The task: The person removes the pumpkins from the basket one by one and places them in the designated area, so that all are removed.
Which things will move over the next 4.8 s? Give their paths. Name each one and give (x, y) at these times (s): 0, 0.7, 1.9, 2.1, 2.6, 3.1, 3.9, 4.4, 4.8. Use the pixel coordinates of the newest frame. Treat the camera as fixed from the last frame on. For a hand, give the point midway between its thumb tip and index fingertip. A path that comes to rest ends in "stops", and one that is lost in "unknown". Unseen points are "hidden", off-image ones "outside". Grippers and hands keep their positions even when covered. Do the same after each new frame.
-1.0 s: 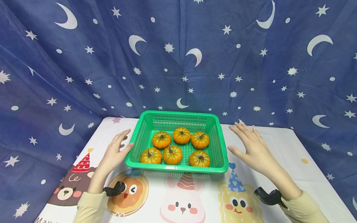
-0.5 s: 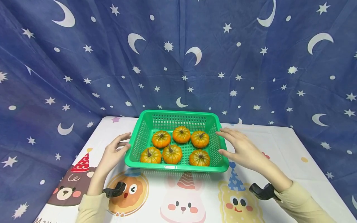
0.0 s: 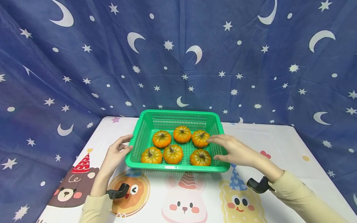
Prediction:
small orange pumpkin: (201, 158) (201, 158) (200, 159) (200, 159) (199, 155) (199, 150) (212, 142) (227, 137) (236, 134)
right hand: (210, 149) (204, 156) (199, 158) (198, 159) (198, 156) (197, 150) (211, 142) (226, 137) (235, 134)

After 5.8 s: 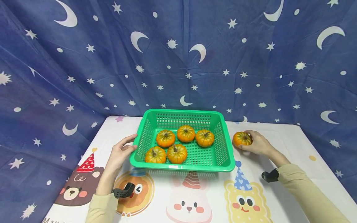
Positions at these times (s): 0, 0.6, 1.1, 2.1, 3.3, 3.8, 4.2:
right hand: (242, 139) (240, 140) (243, 136) (226, 131) (203, 136) (202, 138) (201, 139)

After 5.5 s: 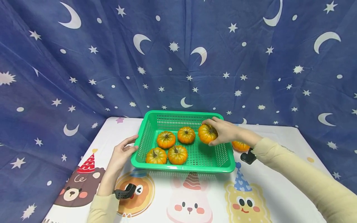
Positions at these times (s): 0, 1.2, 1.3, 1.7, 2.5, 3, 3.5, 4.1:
small orange pumpkin: (208, 133) (248, 129) (250, 131) (258, 133) (262, 141) (260, 143) stops
right hand: (205, 135) (243, 130) (246, 131) (253, 133) (259, 140) stops

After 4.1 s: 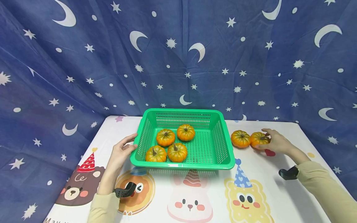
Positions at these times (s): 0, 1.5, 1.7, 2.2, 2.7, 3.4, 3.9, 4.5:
right hand: (258, 138) (226, 119) (219, 117) (201, 118) (191, 121) (184, 127) (182, 132) (182, 133)

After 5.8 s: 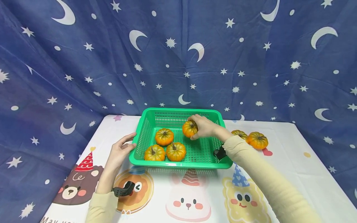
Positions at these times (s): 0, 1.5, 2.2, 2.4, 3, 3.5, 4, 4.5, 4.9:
small orange pumpkin: (191, 129) (228, 121) (257, 126) (266, 127) (282, 133) (278, 139) (277, 140) stops
right hand: (188, 130) (225, 122) (253, 126) (263, 127) (281, 133) (277, 138) (274, 140) (276, 140) (280, 137)

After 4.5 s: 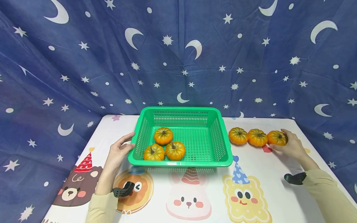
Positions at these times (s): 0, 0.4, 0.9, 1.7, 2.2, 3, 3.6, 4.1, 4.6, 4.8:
right hand: (276, 137) (280, 134) (271, 124) (240, 111) (216, 112) (182, 130) (175, 145) (173, 151) stops

